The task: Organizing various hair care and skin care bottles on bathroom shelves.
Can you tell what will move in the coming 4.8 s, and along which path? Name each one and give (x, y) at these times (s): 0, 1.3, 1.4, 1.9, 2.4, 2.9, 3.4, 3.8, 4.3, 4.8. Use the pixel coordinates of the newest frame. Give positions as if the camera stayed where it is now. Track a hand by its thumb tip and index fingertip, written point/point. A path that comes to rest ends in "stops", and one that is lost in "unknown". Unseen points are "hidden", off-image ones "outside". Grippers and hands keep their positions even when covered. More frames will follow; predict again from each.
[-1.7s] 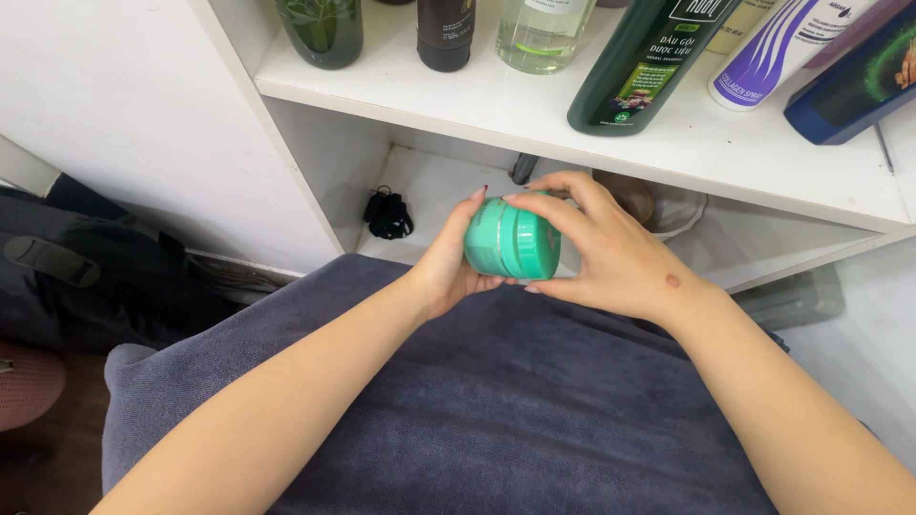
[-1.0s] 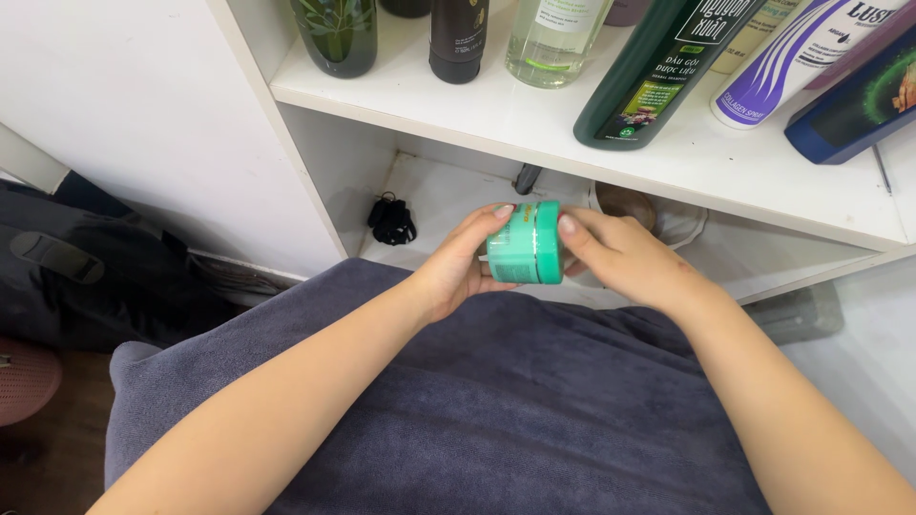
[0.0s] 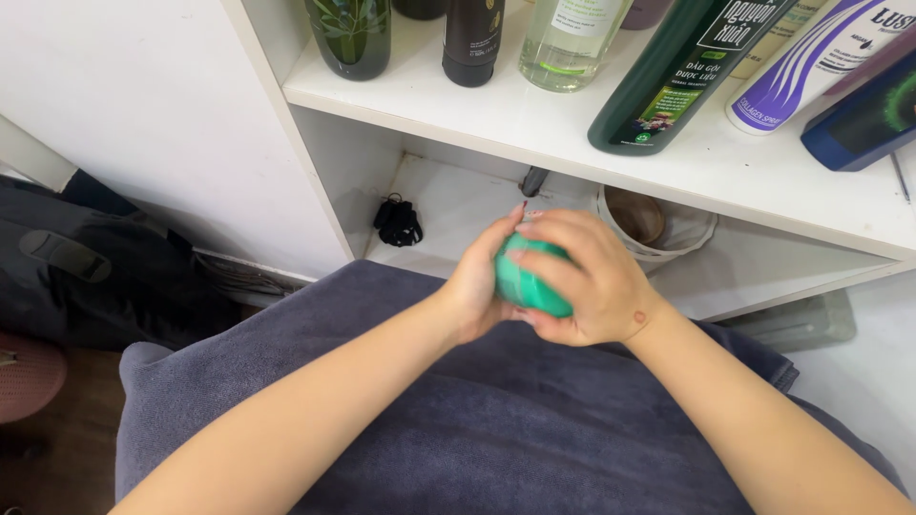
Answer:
round green jar: (532, 275) (772, 163) (765, 162) (738, 146) stops
dark green Olive Oil pump bottle: (351, 34) (351, 34) (351, 34) (351, 34) (351, 34) outside (401, 23) (417, 55) (825, 177) outside
left hand: (515, 202)/(551, 228) (568, 206)/(581, 186) (570, 208)/(579, 184) (534, 201)/(538, 178) (396, 148)/(394, 128) (364, 109)/(304, 16) (398, 130)/(352, 58) (422, 164)/(367, 83) (744, 237)/(808, 97) (829, 228)/(878, 135)
right hand: (519, 312)/(509, 251) (735, 172)/(857, 113) (722, 173)/(852, 108) (789, 143)/(857, 108) (526, 246)/(512, 212) (387, 110)/(415, 26) (365, 100)/(419, 40) (381, 141)/(429, 68) (710, 232)/(765, 170) (839, 221)/outside

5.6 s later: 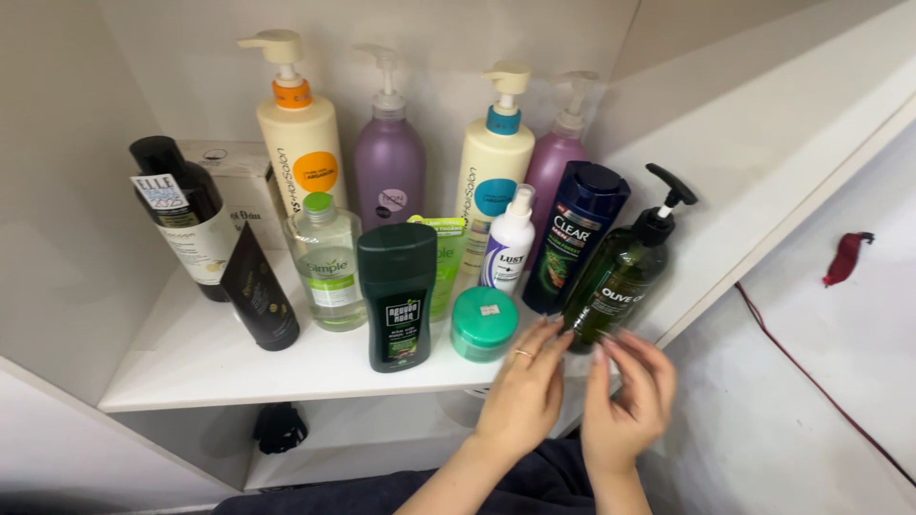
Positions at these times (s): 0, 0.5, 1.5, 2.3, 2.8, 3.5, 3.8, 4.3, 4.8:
white and purple Lust spray bottle: (508, 246) (500, 251) (126, 334) (129, 290) stops
dark brown Cocoon tube: (259, 290) (259, 290) (259, 290) (259, 290) (259, 290) (259, 290) (259, 290) (256, 293) (266, 267)
left hand: (557, 372)/(569, 334) (503, 356)/(470, 301) (192, 381)/(108, 357) (170, 360)/(106, 336) (383, 371)/(357, 332) (403, 376)/(382, 334) (305, 364)/(237, 348) (270, 341)/(241, 300) (276, 312)/(246, 279)
right hand: (596, 354)/(608, 343) (483, 277)/(521, 232) (63, 382)/(136, 297) (202, 407)/(208, 364) (393, 388)/(401, 357) (422, 388)/(436, 352) (409, 395)/(435, 357) (304, 401)/(328, 335) (288, 334)/(362, 275)

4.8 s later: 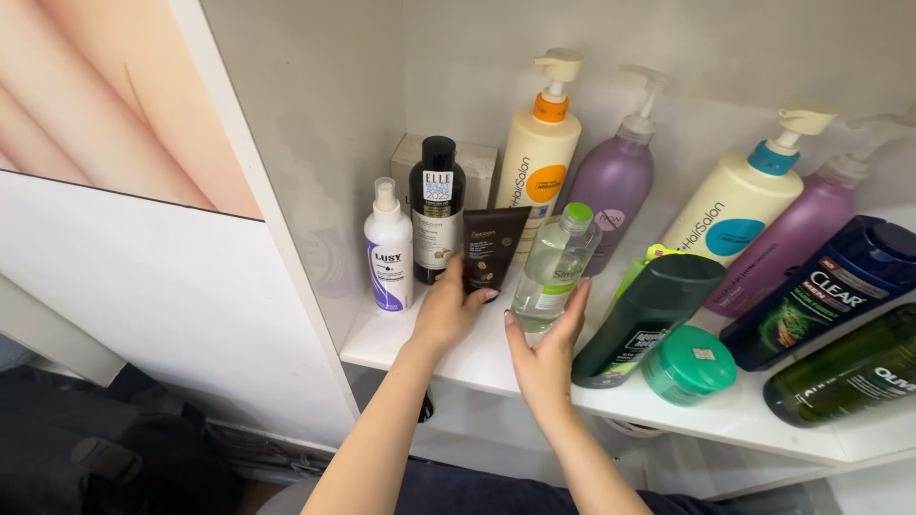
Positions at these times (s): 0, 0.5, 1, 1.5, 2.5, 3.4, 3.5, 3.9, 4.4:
dark brown Cocoon tube: (490, 252) (490, 244) (485, 242) (483, 263) (483, 269) (483, 269) (483, 269) (469, 278) (475, 286)
clear Simple bottle with green cap: (554, 272) (536, 271) (517, 281) (540, 235) (503, 195) stops
light green Simple tube: (637, 272) (637, 272) (637, 272) (637, 272) (637, 272) (645, 302) (629, 305) (530, 273) (494, 235)
left hand: (492, 295)/(464, 257) (493, 291)/(464, 256) (482, 293)/(459, 251) (486, 311)/(458, 268) (546, 353)/(506, 308) (593, 302)/(556, 252) (581, 315)/(521, 283) (497, 320)/(449, 279) (499, 328)/(454, 292)
right hand: (504, 319)/(587, 280) (498, 312)/(557, 286) (486, 331)/(533, 293) (505, 288)/(550, 258) (587, 396)/(589, 367) (628, 329)/(654, 304) (620, 334)/(644, 310) (511, 312)/(536, 283) (496, 296)/(499, 271)

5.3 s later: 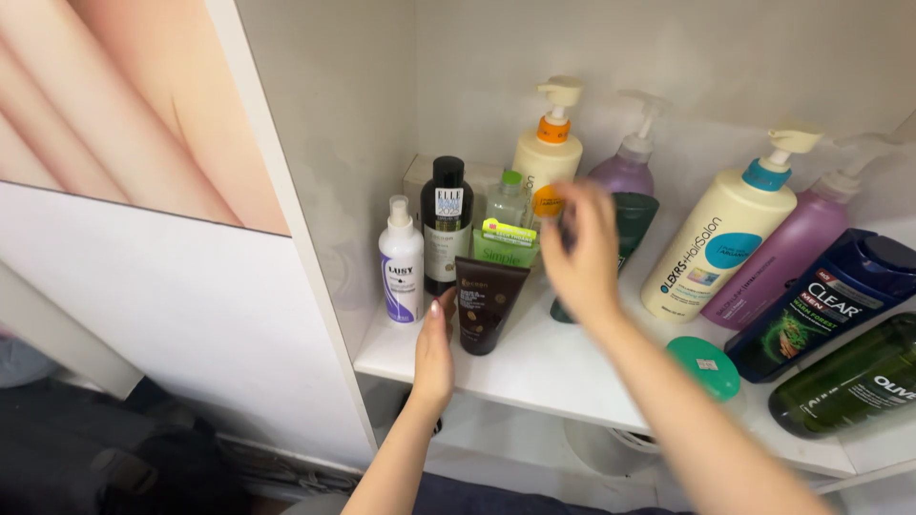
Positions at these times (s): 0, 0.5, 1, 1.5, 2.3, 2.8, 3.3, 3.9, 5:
dark brown Cocoon tube: (487, 305) (487, 305) (487, 305) (487, 305) (487, 305) (487, 305) (487, 305) (487, 305) (514, 313)
clear Simple bottle with green cap: (507, 205) (507, 205) (507, 205) (507, 205) (507, 205) (507, 205) (524, 217) stops
cream pump bottle with orange collar: (544, 179) (549, 191) (572, 216) (583, 230) stops
dark bottle with ELLE sticker: (447, 225) (447, 225) (447, 225) (447, 225) (442, 234) (528, 111) (540, 178) (530, 171) (530, 171)
left hand: (432, 300)/(452, 286) (430, 304)/(451, 294) (433, 306)/(445, 297) (433, 304)/(424, 288) (427, 297)/(425, 282) (500, 196)/(484, 182) (530, 208)/(513, 188) (537, 216)/(522, 186) (525, 354)/(493, 316)
right hand: (544, 221)/(552, 184) (557, 124)/(566, 86) (602, 132)/(602, 93) (601, 141)/(611, 106) (428, 191)/(437, 177) (519, 84)/(532, 55) (531, 162)/(539, 150) (539, 138)/(531, 122) (606, 276)/(598, 257)

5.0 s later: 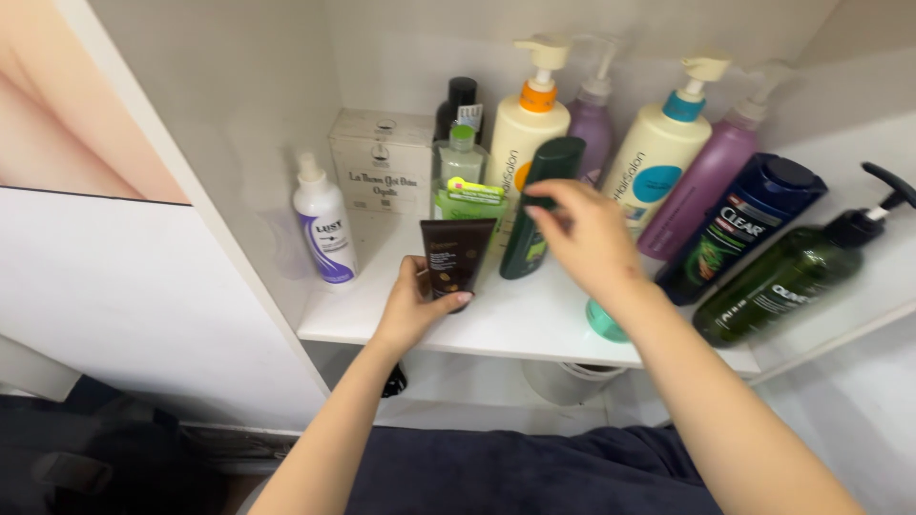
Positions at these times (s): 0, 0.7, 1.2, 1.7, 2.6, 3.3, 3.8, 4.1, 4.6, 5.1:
round green jar: (607, 318) (537, 319) (467, 311) (458, 321) stops
dark green Nguyen Xuan shampoo bottle: (541, 200) (541, 200) (541, 200) (541, 200) (541, 200) (541, 200) (534, 214) (539, 218) (543, 231) (491, 226)
dark brown Cocoon tube: (455, 262) (462, 259) (458, 237) (449, 254) (457, 257) (449, 248) stops
left hand: (470, 300)/(437, 268) (472, 306)/(447, 264) (438, 263)/(437, 252) (395, 226)/(429, 218) (416, 233)/(445, 240) (392, 261)/(421, 247) (378, 265)/(415, 256) (380, 266)/(416, 258) (400, 272)/(414, 262) (371, 270)/(300, 241)
right hand: (536, 212)/(526, 193) (513, 347)/(522, 286) (445, 345)/(466, 280) (510, 255)/(480, 242) (521, 257)/(469, 254) (558, 286)/(518, 287) (491, 273)/(545, 229) (501, 271)/(529, 249) (515, 243)/(546, 221) (470, 204)/(489, 141)

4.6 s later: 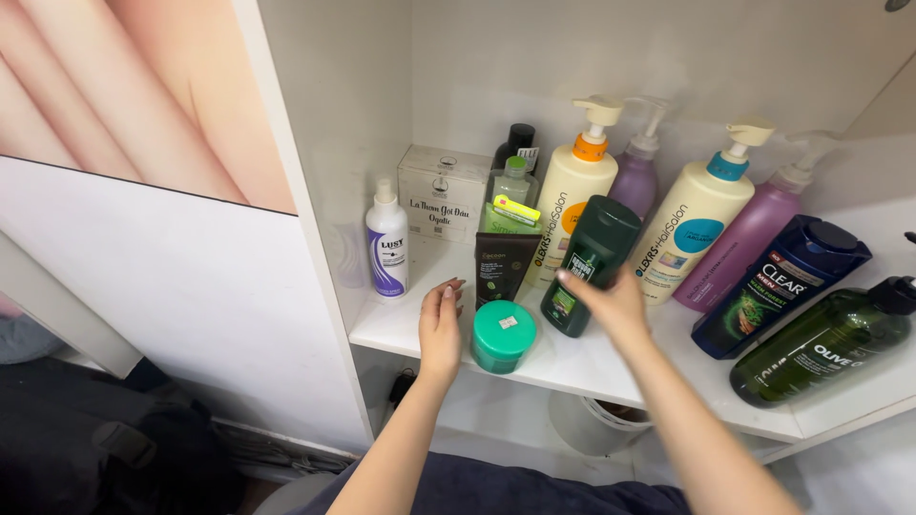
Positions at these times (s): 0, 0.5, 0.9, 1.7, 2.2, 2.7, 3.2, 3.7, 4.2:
round green jar: (502, 336) (502, 336) (502, 336) (502, 336) (502, 336) (502, 336) (502, 336) (502, 336) (462, 337)
white and purple Lust spray bottle: (385, 245) (382, 230) (392, 221) (400, 241) (401, 244) (403, 245) (405, 246) (400, 245) (408, 232)
dark green Nguyen Xuan shampoo bottle: (588, 266) (551, 251) (451, 228) (688, 298) (680, 297) stops
left hand: (450, 288)/(462, 282) (423, 284)/(366, 249) (423, 267)/(376, 236) (428, 275)/(383, 257) (430, 277)/(386, 259) (423, 287)/(387, 262) (426, 286)/(390, 262) (422, 286)/(387, 262) (428, 274)/(395, 247)
right hand: (559, 275)/(591, 259) (528, 230)/(550, 178) (423, 226)/(465, 174) (661, 285)/(714, 278) (641, 354)/(707, 333) (768, 405)/(856, 407) (760, 416)/(821, 404) (532, 393)/(566, 348) (449, 376)/(479, 321)

